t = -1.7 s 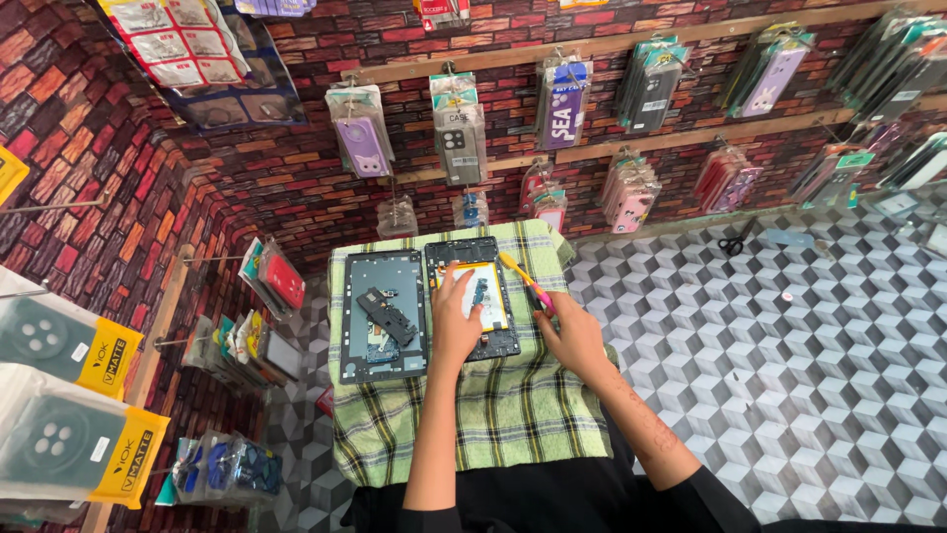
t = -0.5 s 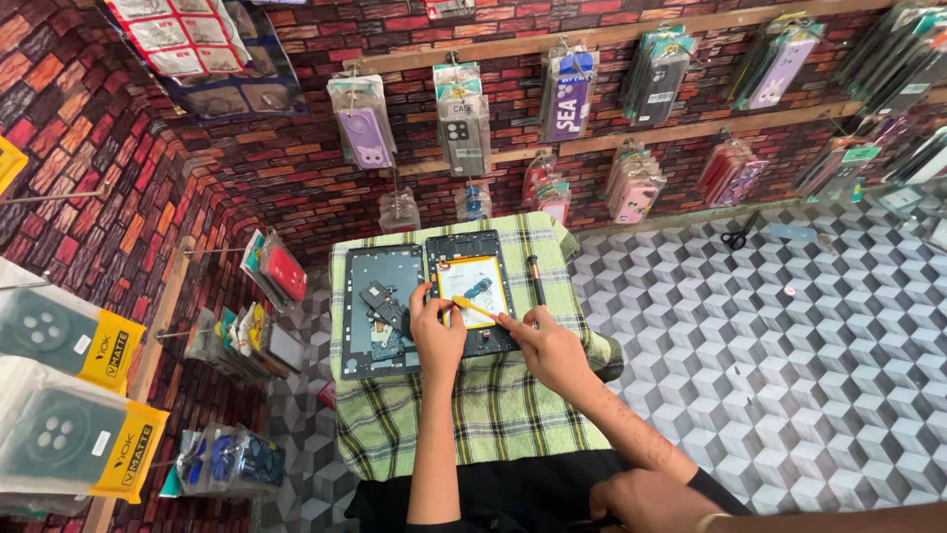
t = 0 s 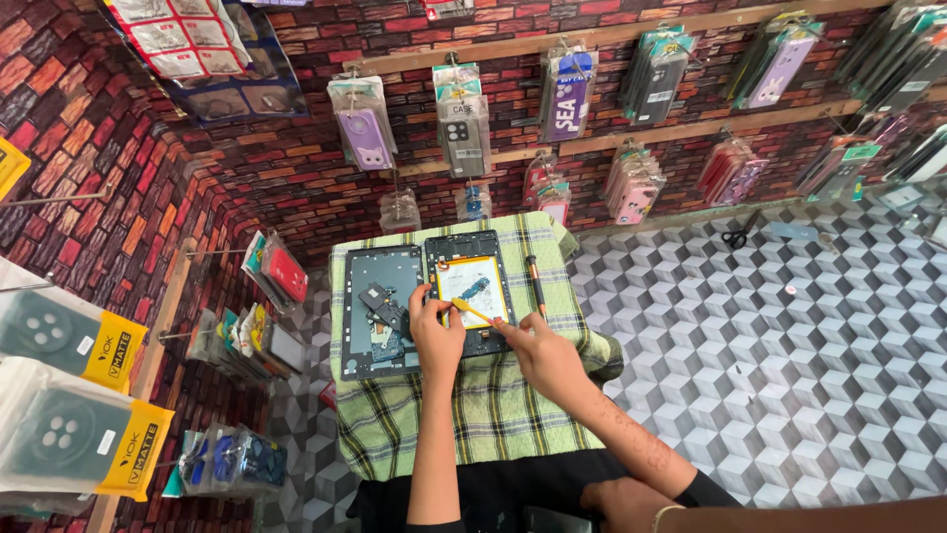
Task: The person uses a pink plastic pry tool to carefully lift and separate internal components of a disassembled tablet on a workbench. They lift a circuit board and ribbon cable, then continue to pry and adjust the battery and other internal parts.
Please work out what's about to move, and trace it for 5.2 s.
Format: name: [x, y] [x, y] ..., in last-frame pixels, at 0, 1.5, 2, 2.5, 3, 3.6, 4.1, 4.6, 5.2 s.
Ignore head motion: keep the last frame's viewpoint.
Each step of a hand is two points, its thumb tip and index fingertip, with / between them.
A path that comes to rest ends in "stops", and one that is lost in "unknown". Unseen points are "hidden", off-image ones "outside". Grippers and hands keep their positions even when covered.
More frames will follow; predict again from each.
yellow and pink toothbrush-like tool: [488, 320] [501, 306] [507, 301] [507, 303] [509, 303] [514, 306] [504, 303] [512, 317] [540, 277]
left hand: [452, 308]/[447, 308] [463, 308]/[458, 303] [463, 308]/[459, 303] [463, 308]/[458, 304] [462, 308]/[459, 304] [463, 310]/[462, 308] [465, 316]/[472, 301] [465, 303]/[473, 293] [479, 306]/[473, 300]
right hand: [514, 343]/[496, 322] [520, 328]/[508, 309] [530, 326]/[516, 306] [532, 324]/[520, 307] [533, 324]/[518, 305] [544, 325]/[524, 305] [536, 326]/[515, 304] [549, 321]/[528, 309] [578, 296]/[560, 276]

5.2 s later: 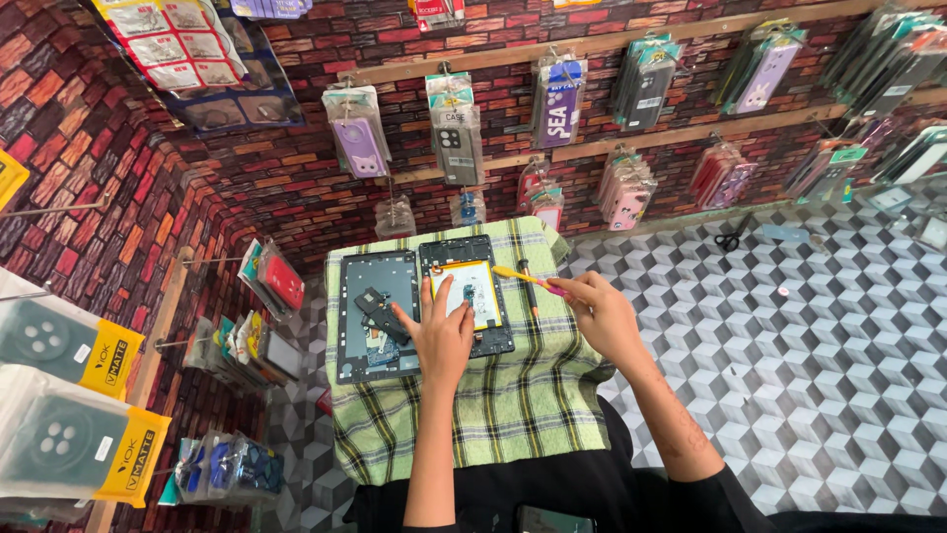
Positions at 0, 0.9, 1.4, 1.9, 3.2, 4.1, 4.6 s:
yellow and pink toothbrush-like tool: [533, 280] [516, 294] [500, 308] [507, 305] [525, 285] [517, 290] [517, 290]
small blue circuit board: [469, 296] [466, 304] [463, 312] [467, 310] [466, 321] [473, 327] [382, 312]
left hand: [473, 310]/[467, 305] [439, 309]/[433, 291] [446, 317]/[436, 290] [446, 317]/[443, 297] [491, 327]/[450, 308] [478, 319]/[470, 323] [379, 318]/[380, 318]
right hand: [570, 298]/[552, 279] [544, 312]/[530, 295] [531, 325]/[512, 309] [537, 324]/[519, 307] [543, 304]/[538, 287] [526, 314]/[534, 295] [527, 314]/[534, 297]

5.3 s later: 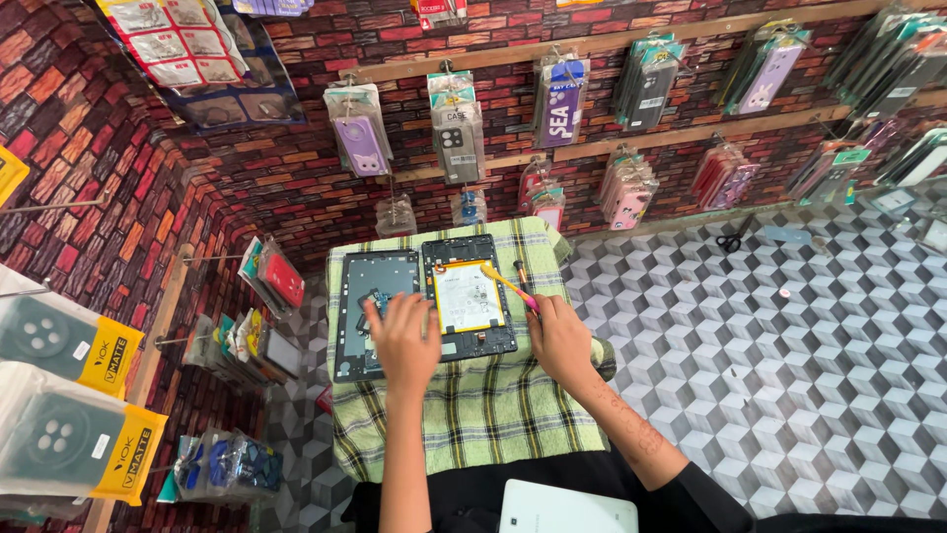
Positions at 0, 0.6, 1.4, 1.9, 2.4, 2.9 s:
yellow and pink toothbrush-like tool: [518, 292] [523, 284] [509, 272] [486, 268] [454, 270] [457, 270]
left hand: [430, 315]/[429, 305] [489, 316]/[475, 283] [495, 319]/[476, 285] stops
right hand: [530, 314]/[535, 297] [532, 311]/[538, 292] [532, 287]/[522, 272] [509, 278]/[499, 269] [482, 280]/[468, 272] [477, 280]/[470, 274]

